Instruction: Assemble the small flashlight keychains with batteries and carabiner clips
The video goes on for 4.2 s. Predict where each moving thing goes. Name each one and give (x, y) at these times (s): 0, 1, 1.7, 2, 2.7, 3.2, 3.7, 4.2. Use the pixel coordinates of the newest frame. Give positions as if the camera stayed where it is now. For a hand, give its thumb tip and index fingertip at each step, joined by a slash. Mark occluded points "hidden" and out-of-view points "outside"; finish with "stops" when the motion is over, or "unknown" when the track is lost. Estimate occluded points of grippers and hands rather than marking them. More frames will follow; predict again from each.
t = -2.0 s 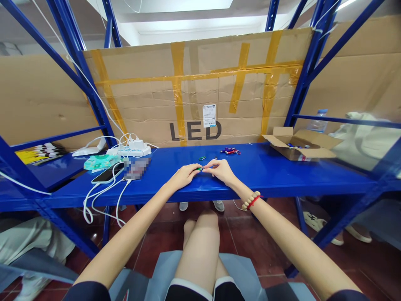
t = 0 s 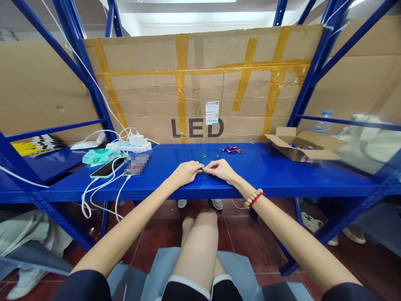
right hand: (202, 170)/(205, 171) (204, 163)/(204, 163) (202, 169)/(204, 169) (203, 172)/(205, 171) (203, 169)/(204, 169) (203, 168)/(204, 169) (204, 166)/(205, 166) (203, 162)/(204, 164)

